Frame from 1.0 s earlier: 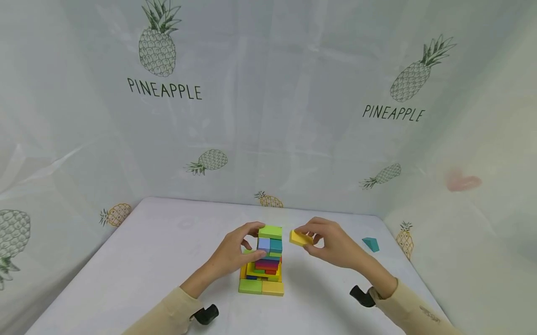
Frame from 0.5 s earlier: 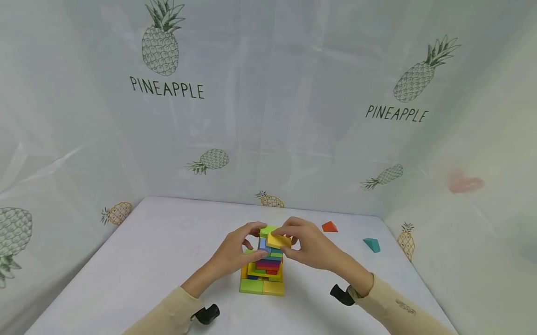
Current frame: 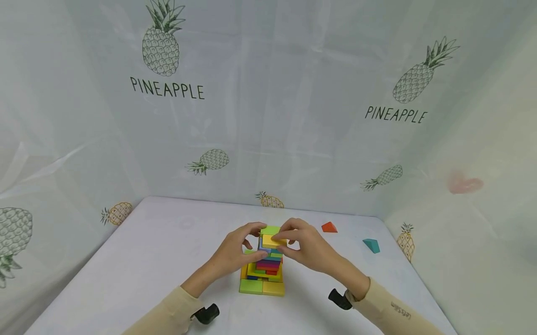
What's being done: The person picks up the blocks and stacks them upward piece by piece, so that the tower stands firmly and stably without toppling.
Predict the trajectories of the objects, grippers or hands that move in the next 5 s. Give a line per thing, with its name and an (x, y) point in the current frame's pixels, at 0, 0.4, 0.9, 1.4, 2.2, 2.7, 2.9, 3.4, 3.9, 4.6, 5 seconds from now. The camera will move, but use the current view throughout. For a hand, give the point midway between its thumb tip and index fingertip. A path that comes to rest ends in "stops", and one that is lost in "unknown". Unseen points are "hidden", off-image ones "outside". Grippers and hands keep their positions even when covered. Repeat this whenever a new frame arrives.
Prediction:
orange triangular block: (329, 227) (329, 227) (329, 227) (329, 227) (329, 227) (326, 231) (326, 234) (311, 226) (284, 223) (272, 226) (271, 227)
right hand: (276, 249) (274, 250) (280, 244) (325, 228) (334, 230) (332, 235) (331, 237) (315, 230) (288, 226) (275, 230) (275, 230)

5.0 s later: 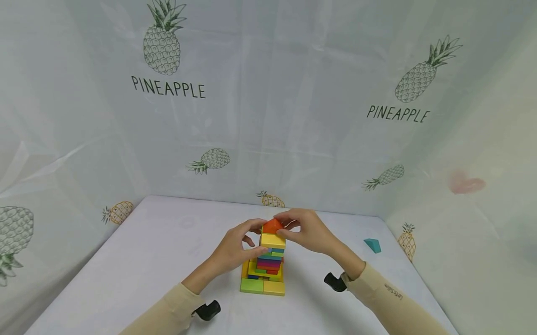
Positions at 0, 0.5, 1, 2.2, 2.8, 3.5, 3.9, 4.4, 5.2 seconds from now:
teal triangular block: (373, 245) (373, 245) (373, 245) (371, 243) (355, 243) (304, 236) (284, 239) (277, 238) (274, 237)
right hand: (276, 230) (278, 228) (331, 234) (377, 249) (363, 247) (310, 242) (290, 244) (282, 239) (279, 238)

